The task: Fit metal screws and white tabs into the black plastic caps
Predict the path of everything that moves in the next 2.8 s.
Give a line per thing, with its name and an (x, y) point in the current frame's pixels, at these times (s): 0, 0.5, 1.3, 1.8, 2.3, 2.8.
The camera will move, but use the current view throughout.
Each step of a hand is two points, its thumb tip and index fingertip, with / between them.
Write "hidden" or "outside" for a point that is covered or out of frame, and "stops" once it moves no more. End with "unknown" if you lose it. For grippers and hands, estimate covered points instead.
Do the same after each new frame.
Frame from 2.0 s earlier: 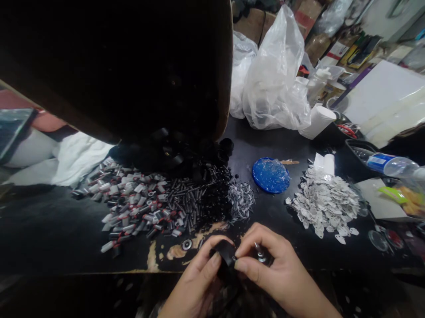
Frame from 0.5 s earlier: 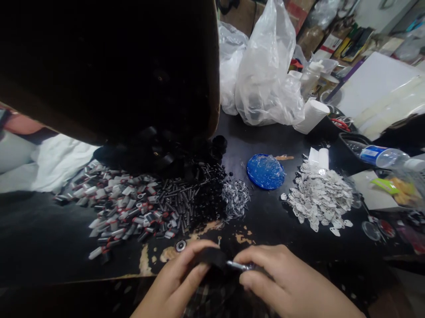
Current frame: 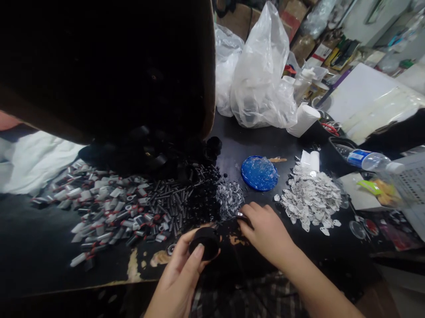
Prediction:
black plastic cap: (205, 244) (217, 236) (227, 237) (226, 232) (225, 228) (224, 227)
small metal screwdriver: (243, 216) (247, 237) (248, 247) (263, 236) (276, 210) (258, 253)
white tab: hidden hidden hidden hidden (267, 209) (240, 238)
left hand: (202, 242)/(206, 230) (215, 234)/(215, 224) (229, 248)/(223, 229) unknown
right hand: (244, 219)/(241, 220) (237, 236)/(237, 240) (240, 237)/(235, 242) (260, 224)/(255, 221) (270, 211)/(269, 214) (248, 243)/(241, 245)

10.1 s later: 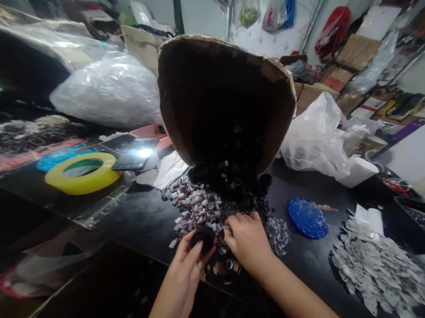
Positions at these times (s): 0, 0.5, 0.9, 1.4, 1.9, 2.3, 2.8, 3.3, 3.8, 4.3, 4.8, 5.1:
black plastic cap: (202, 240) (225, 242) (223, 245) (219, 239) (243, 248) (264, 251) (266, 254) (271, 251) (278, 253) (279, 264) (275, 297) (254, 261)
small metal screwdriver: (228, 229) (254, 249) (249, 230) (262, 228) (284, 252) (329, 251) (321, 219) (338, 238) (325, 259) (321, 274) (312, 290) (284, 260)
dark metal screw: hidden hidden hidden (244, 223) (261, 245) (278, 239) (296, 232) (312, 227) (296, 247) (298, 260) hidden hidden
left hand: (203, 240)/(201, 228) (224, 241)/(224, 232) (222, 243)/(220, 234) (220, 238)/(216, 230) (241, 245)/(236, 235) (264, 251)/(255, 238) (266, 248)/(260, 241) (270, 245)/(267, 239) (276, 249)/(279, 246) (273, 256)/(274, 250) (270, 287)/(275, 284) (250, 253)/(253, 247)
right hand: (229, 229)/(228, 230) (243, 246)/(238, 244) (247, 230)/(240, 222) (249, 225)/(245, 223) (268, 246)/(264, 246) (310, 236)/(309, 236) (316, 215)/(314, 216) (319, 226)/(318, 230) (303, 247)/(301, 249) (299, 266)/(294, 259) (292, 294)/(287, 299) (276, 259)/(270, 257)

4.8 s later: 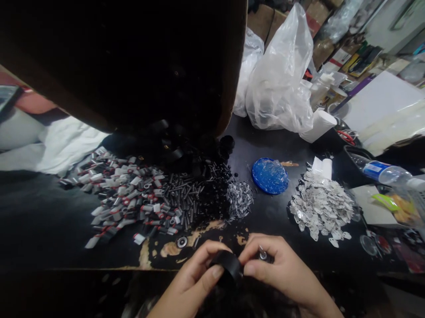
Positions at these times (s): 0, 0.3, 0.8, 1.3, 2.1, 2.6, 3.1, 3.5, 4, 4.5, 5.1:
black plastic cap: (227, 268) (205, 238) (210, 227) (219, 232) (216, 232) (224, 244) (225, 252) (224, 245) (211, 239) (214, 266) (208, 234)
small metal screwdriver: (264, 255) (241, 226) (246, 232) (258, 237) (251, 244) (258, 251) (261, 251) (251, 264) (243, 245) (246, 268) (233, 221)
left hand: (221, 260)/(228, 254) (199, 231)/(204, 222) (207, 224)/(209, 216) (217, 230)/(218, 227) (214, 231)/(216, 223) (218, 237)/(223, 225) (223, 240)/(229, 235) (221, 235)/(224, 224) (208, 231)/(214, 225) (211, 256)/(218, 245) (204, 232)/(207, 221)
right hand: (241, 268)/(238, 270) (233, 227)/(227, 226) (231, 225)/(228, 223) (240, 232)/(237, 228) (239, 235)/(236, 231) (242, 240)/(238, 237) (238, 255)/(242, 255) (242, 247)/(235, 246) (248, 256)/(234, 246) (247, 270)/(235, 278) (237, 220)/(237, 225)

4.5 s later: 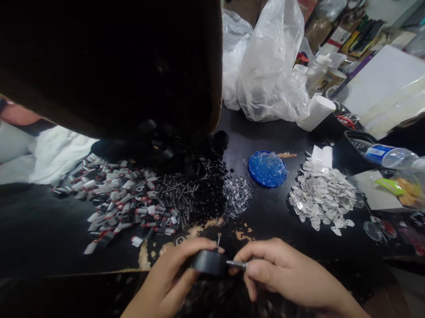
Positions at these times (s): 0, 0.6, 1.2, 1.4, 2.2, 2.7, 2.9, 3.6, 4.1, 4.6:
black plastic cap: (209, 263) (202, 232) (206, 230) (210, 231) (229, 230) (231, 238) (232, 229) (233, 230) (233, 227) (231, 227)
small metal screwdriver: (240, 264) (230, 217) (242, 225) (245, 232) (250, 243) (246, 243) (305, 189) (293, 204) (267, 235) (254, 248)
white tab: hidden hidden hidden hidden hidden hidden hidden hidden (248, 233) (237, 233)
left hand: (206, 253)/(213, 243) (198, 230)/(202, 219) (204, 229)/(207, 221) (209, 228)/(213, 218) (225, 242)/(222, 225) (228, 242)/(226, 226) (220, 237)/(219, 222) (224, 234)/(224, 220) (222, 232)/(227, 220) (222, 233)/(220, 220)
right hand: (241, 267)/(230, 275) (234, 216)/(235, 220) (233, 223)/(232, 226) (234, 228)/(233, 233) (239, 233)/(234, 238) (247, 234)/(242, 235) (298, 194)/(291, 190) (287, 204)/(287, 203) (255, 228)/(256, 234) (246, 238)/(238, 241)

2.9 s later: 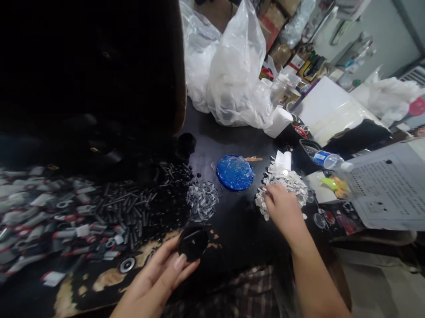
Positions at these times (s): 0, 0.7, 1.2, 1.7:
small metal screwdriver: (267, 193) (257, 208) (230, 242) (214, 259)
white tab: hidden hidden (209, 244) (196, 246)
left hand: (176, 255)/(178, 237) (181, 250)/(184, 234) (178, 248)/(187, 234) (179, 249)/(178, 234)
right hand: (261, 198)/(256, 194) (252, 207)/(252, 207) (217, 238)/(218, 244) (206, 251)/(196, 255)

